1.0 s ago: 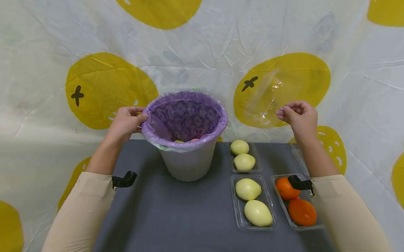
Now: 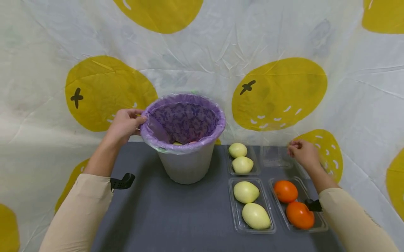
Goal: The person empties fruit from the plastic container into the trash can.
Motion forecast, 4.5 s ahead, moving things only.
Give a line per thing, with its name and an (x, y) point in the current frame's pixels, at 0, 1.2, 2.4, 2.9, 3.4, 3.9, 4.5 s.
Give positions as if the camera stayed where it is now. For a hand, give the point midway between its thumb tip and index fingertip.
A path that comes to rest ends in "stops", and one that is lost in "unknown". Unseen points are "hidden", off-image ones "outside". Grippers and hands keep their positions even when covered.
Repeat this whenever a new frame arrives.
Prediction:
clear plastic container: (276, 149) (277, 162) stops
right hand: (294, 146) (295, 159) (282, 149) (268, 150) (262, 151) (259, 154) (256, 157)

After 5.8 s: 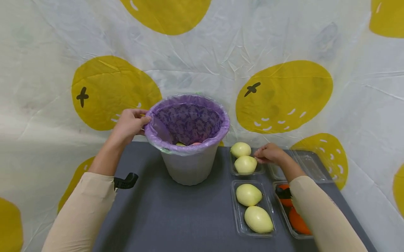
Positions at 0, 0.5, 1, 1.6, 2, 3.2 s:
clear plastic container: (247, 162) (248, 161) (252, 157) (257, 142) (263, 128) hidden
pale yellow lemon: (241, 150) (241, 149) (247, 145) (253, 129) (260, 115) hidden
pale yellow lemon: (246, 165) (247, 165) (252, 161) (258, 147) (264, 133) hidden
right hand: (259, 155) (260, 155) (266, 153) (274, 138) (280, 126) unknown

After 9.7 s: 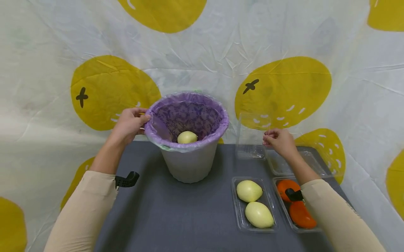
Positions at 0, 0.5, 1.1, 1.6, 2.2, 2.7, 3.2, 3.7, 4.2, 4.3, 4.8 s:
clear plastic container: (252, 136) (247, 151) (244, 161) stops
right hand: (268, 136) (264, 150) (260, 156) (261, 155) (272, 156) (290, 166) (309, 177) (317, 185) (313, 196) stops

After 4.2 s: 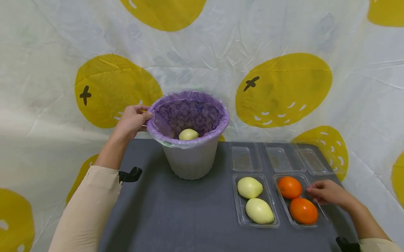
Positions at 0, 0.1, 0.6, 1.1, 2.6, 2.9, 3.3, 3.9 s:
clear plastic container: (300, 201) (300, 201) (301, 199) (301, 196) (278, 165) (272, 152) (269, 141) hidden
orange: (289, 187) (289, 187) (291, 186) (291, 183) (267, 152) (260, 139) (257, 127) hidden
orange: (303, 211) (303, 211) (303, 210) (303, 207) (276, 174) (270, 161) (270, 148) hidden
right hand: (314, 194) (314, 194) (316, 194) (316, 190) (291, 159) (286, 147) (283, 133) unknown

